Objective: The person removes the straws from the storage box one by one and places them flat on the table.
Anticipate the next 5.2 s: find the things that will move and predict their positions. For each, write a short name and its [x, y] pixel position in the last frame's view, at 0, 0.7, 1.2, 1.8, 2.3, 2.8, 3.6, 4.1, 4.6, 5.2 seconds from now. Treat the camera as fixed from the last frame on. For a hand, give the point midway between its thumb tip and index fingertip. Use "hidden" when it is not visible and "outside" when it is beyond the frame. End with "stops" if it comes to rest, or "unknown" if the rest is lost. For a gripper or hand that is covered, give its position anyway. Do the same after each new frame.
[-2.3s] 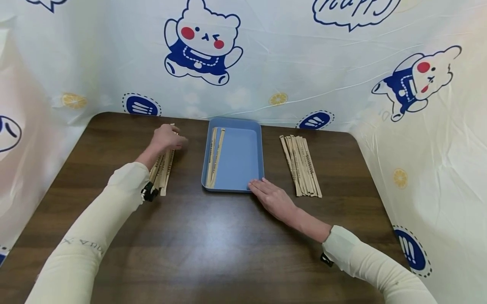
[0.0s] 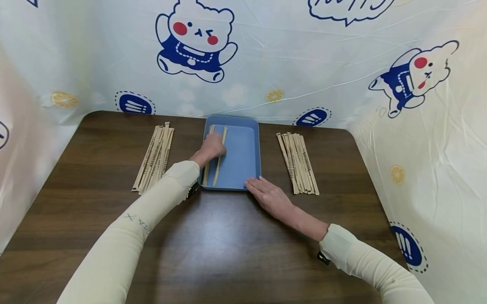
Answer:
paper-wrapped straw: [220, 156] [210, 148] [184, 151] [166, 155] [172, 154] stops
paper-wrapped straw: [208, 156] [208, 156] [208, 156] [208, 156] [208, 156] [208, 156] [212, 156] [219, 159] stops
left hand: [212, 148] [198, 140] [171, 143] [156, 147] [175, 140] [205, 132] [214, 137] [213, 143] [209, 144] [210, 146]

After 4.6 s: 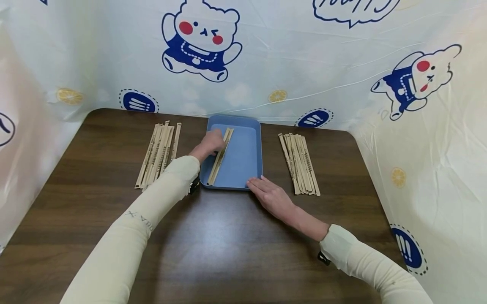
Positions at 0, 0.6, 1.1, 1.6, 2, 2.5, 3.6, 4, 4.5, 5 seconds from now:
paper-wrapped straw: [218, 155] [218, 155] [219, 150] [201, 146] [175, 151] [167, 156] hidden hidden hidden hidden
left hand: [211, 142] [212, 145] [215, 142] [197, 132] [170, 139] [160, 146] [205, 137] [217, 141] [221, 145] [219, 149]

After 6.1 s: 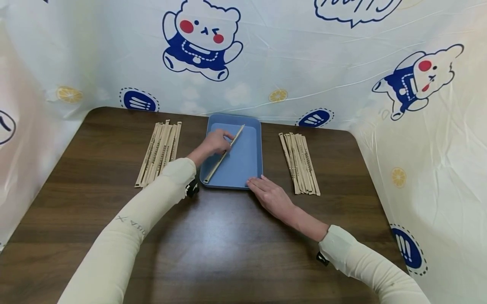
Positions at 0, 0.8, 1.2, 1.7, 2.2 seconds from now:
paper-wrapped straw: [225, 154] [208, 144] [204, 145] [184, 145] hidden
left hand: [223, 144] [204, 132] [200, 132] [177, 132] unknown

